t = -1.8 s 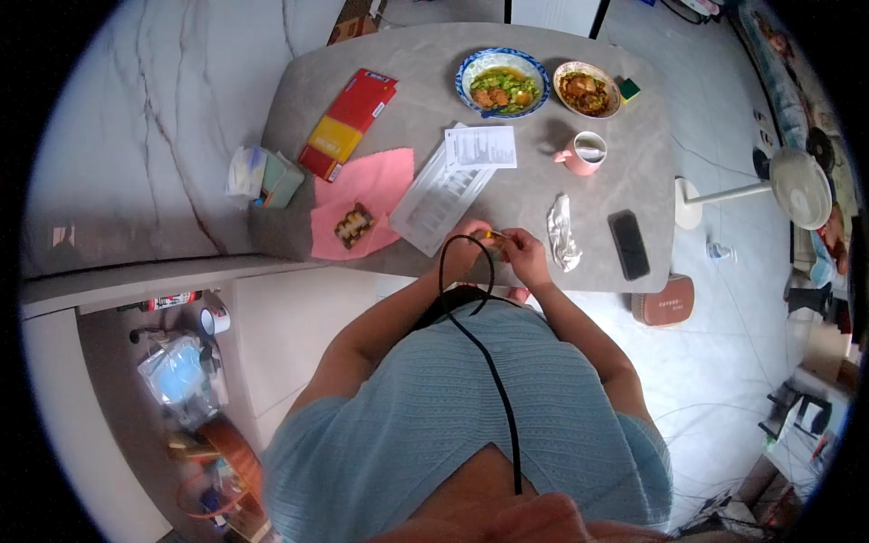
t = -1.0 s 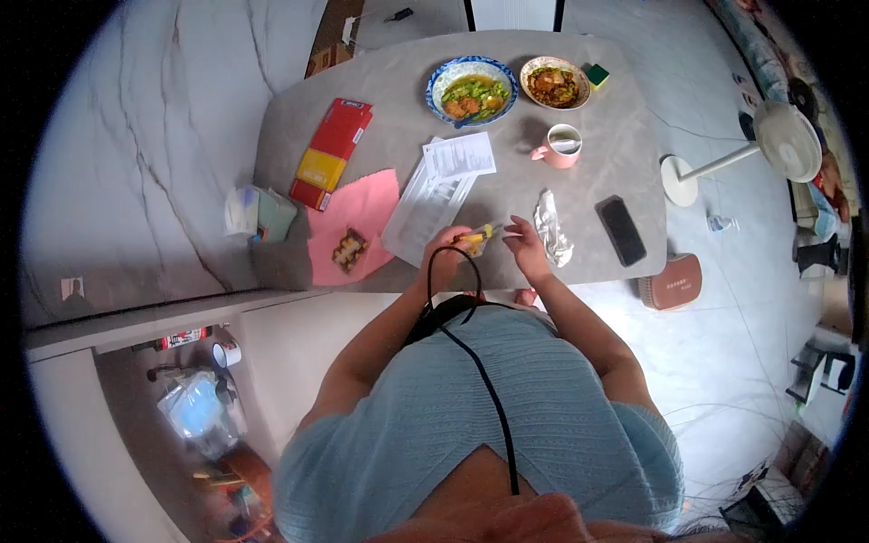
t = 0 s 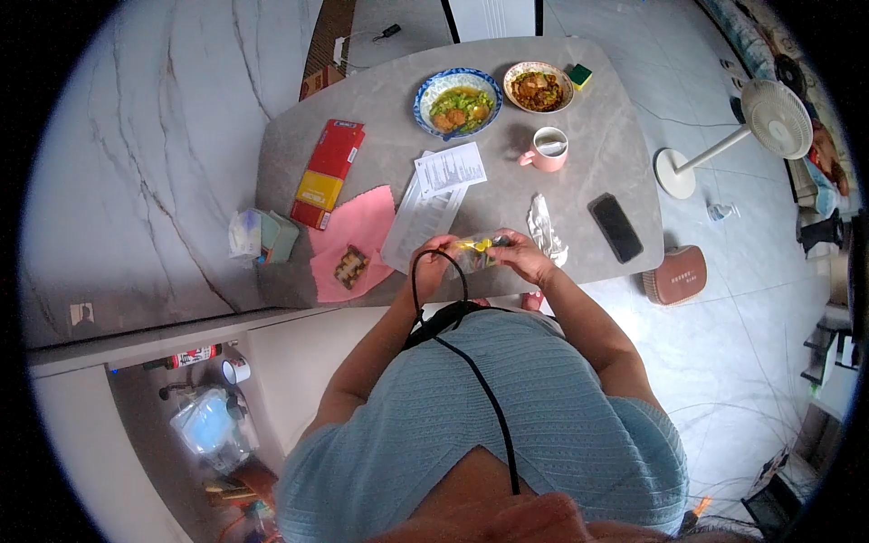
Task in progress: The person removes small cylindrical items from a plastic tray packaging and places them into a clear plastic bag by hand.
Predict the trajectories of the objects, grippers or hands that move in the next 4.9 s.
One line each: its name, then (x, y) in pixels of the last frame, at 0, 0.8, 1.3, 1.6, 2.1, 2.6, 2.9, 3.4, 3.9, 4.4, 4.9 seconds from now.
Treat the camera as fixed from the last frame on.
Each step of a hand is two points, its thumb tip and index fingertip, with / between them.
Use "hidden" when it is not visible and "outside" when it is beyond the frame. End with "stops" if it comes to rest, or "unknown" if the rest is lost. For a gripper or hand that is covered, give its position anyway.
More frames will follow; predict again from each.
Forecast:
clear plastic bag of yellow vials: (478, 251) (473, 260) (471, 253) stops
left hand: (454, 249)/(455, 243) (462, 253)/(463, 247) (461, 251)/(463, 235) (472, 256)/(464, 224) (477, 260)/(468, 227) (471, 258)/(462, 234) (470, 256)/(462, 234) (467, 252)/(459, 237) (452, 240)/(455, 233) stops
right hand: (490, 251)/(487, 238) (487, 266)/(479, 250) (481, 261)/(476, 244) (480, 256)/(476, 245) (476, 253)/(473, 247) (475, 254)/(469, 243) (477, 254)/(474, 248) (472, 256)/(472, 254) (476, 252)/(475, 244) (480, 250)/(475, 236) (473, 248)/(469, 243)

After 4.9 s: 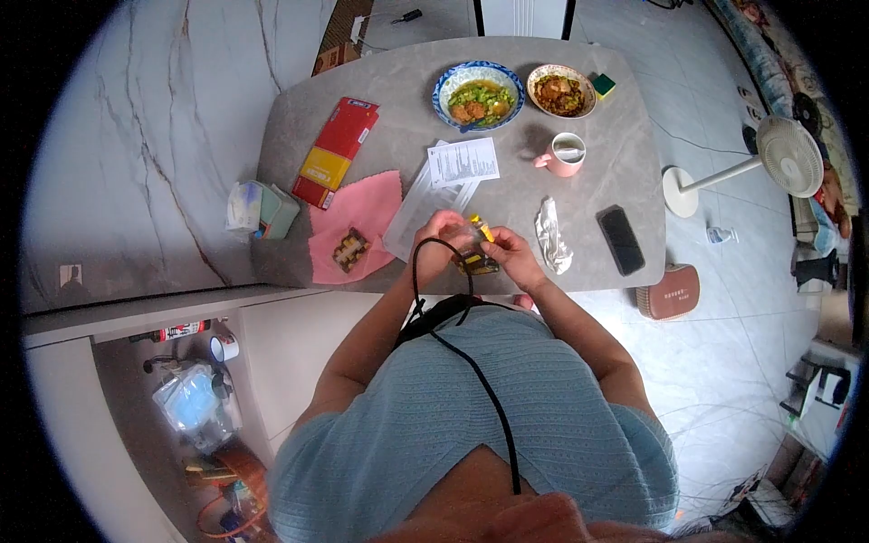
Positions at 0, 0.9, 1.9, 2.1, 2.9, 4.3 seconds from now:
left hand: (467, 233)/(463, 226) (470, 233)/(468, 230) (468, 225)/(466, 222) (470, 225)/(468, 220) (456, 209)/(453, 204) (470, 232)/(477, 229)
right hand: (484, 246)/(480, 240) (484, 244)/(480, 217) (490, 235)/(483, 218) (487, 235)/(482, 227) stops

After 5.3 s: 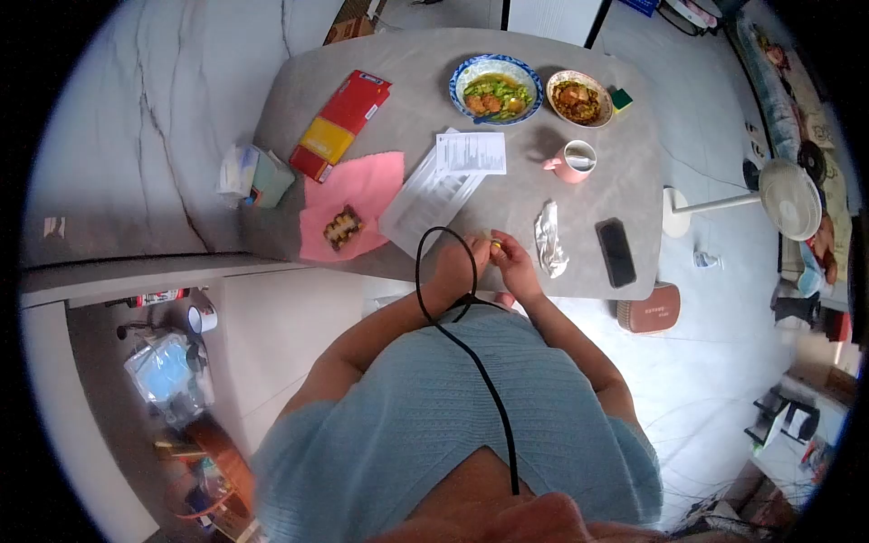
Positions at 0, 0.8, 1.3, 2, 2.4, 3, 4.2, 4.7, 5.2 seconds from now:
clear plastic bag of yellow vials: (494, 251) (484, 245) (479, 252) (479, 274) (483, 279) (497, 285) (502, 280) (501, 263) (499, 264)
left hand: (488, 250)/(482, 249) (474, 236)/(480, 236) (474, 246)/(478, 243) (483, 264)/(491, 252) (491, 272)/(496, 263) (498, 285)/(501, 272) (509, 280)/(514, 267) (505, 249)/(511, 241) (502, 240)/(508, 238)
right hand: (494, 246)/(491, 235) (517, 243)/(508, 231) (512, 258)/(508, 246) (514, 263)/(513, 261) (514, 263)/(513, 261) (510, 276)/(512, 266) (515, 261)/(518, 259) stops

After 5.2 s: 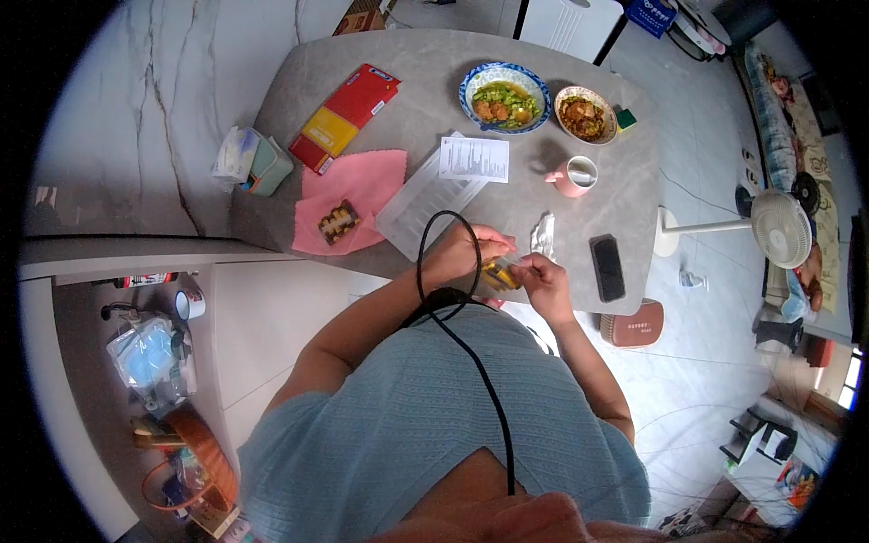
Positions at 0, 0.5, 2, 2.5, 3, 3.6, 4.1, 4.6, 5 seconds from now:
clear plastic bag of yellow vials: (500, 273) (498, 267) (491, 268) (486, 285) (485, 286) (502, 295) (501, 295) (510, 277) (505, 254)
left hand: (506, 249)/(511, 247) (511, 248)/(519, 242) (494, 253)/(500, 244) (493, 277)/(498, 269) (497, 280)/(501, 271) (501, 290)/(500, 279) (507, 281)/(505, 278) (503, 273)/(506, 268) (496, 246)/(501, 239)
right hand: (517, 270)/(518, 270) (507, 261)/(507, 260) (530, 267)/(519, 258) (520, 283)/(515, 277) (515, 281)/(518, 277) (518, 282)/(523, 281) (514, 276)/(519, 274) (540, 252)/(539, 252) (533, 255)/(532, 253)

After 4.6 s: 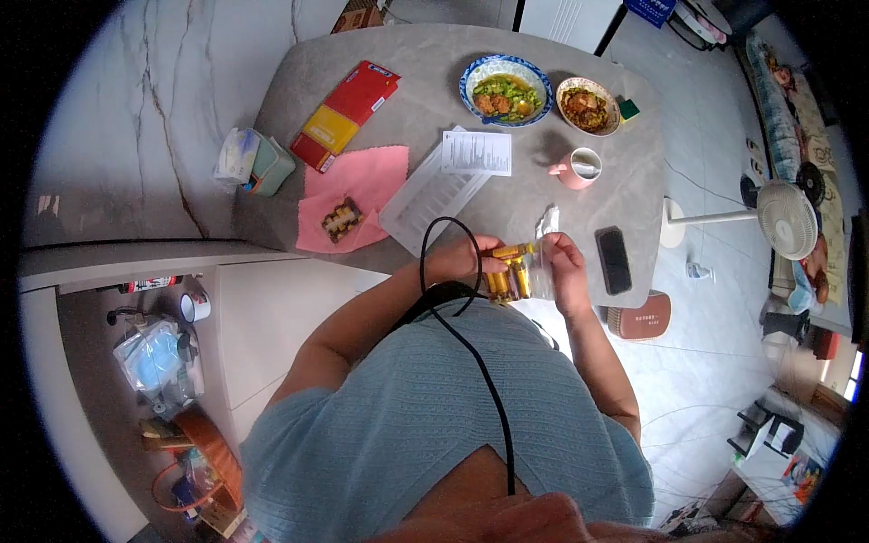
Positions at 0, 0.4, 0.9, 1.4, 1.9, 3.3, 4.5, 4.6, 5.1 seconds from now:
clear plastic bag of yellow vials: (515, 271) (509, 248) (503, 260) (501, 263) (500, 265) (498, 270) (501, 277) stops
left hand: (508, 267)/(510, 263) (500, 241)/(505, 233) (498, 253)/(497, 248) (497, 247)/(503, 249) (495, 248)/(502, 249) (497, 259)/(501, 255) (508, 263)/(511, 259) (507, 267)/(509, 263) (507, 258)/(509, 262)
right hand: (545, 246)/(543, 246) (538, 249)/(536, 247) (531, 260)/(527, 264) (528, 268)/(531, 275) (524, 276)/(527, 280) (522, 281)/(525, 290) (521, 283)/(527, 277) stops

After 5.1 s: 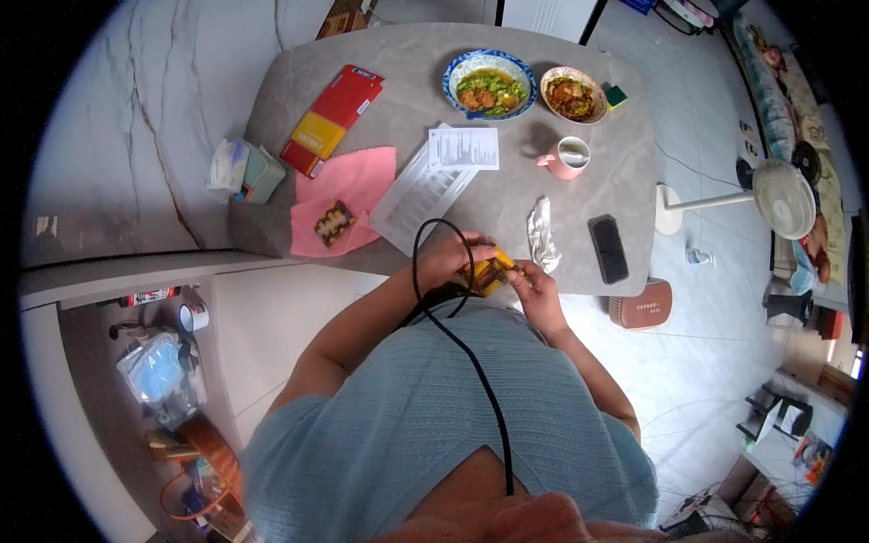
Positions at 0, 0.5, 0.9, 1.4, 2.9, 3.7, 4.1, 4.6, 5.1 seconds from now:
clear plastic bag of yellow vials: (487, 271) (496, 252) (497, 249) (495, 251) (508, 258) (493, 244) (493, 243) (507, 246) (523, 246)
left hand: (494, 251)/(497, 255) (485, 242)/(491, 235) (481, 231)/(489, 228) (480, 225)/(489, 230) (489, 259)/(489, 261) (467, 245)/(460, 249) (467, 237)/(459, 240) (474, 248)/(475, 252) (495, 241)/(491, 242)
right hand: (510, 274)/(512, 269) (524, 265)/(514, 258) (522, 265)/(509, 256) (518, 264)/(505, 253) (540, 248)/(523, 238) (521, 246)/(514, 236) (519, 249)/(516, 240) (534, 253)/(528, 242) (544, 253)/(537, 246)

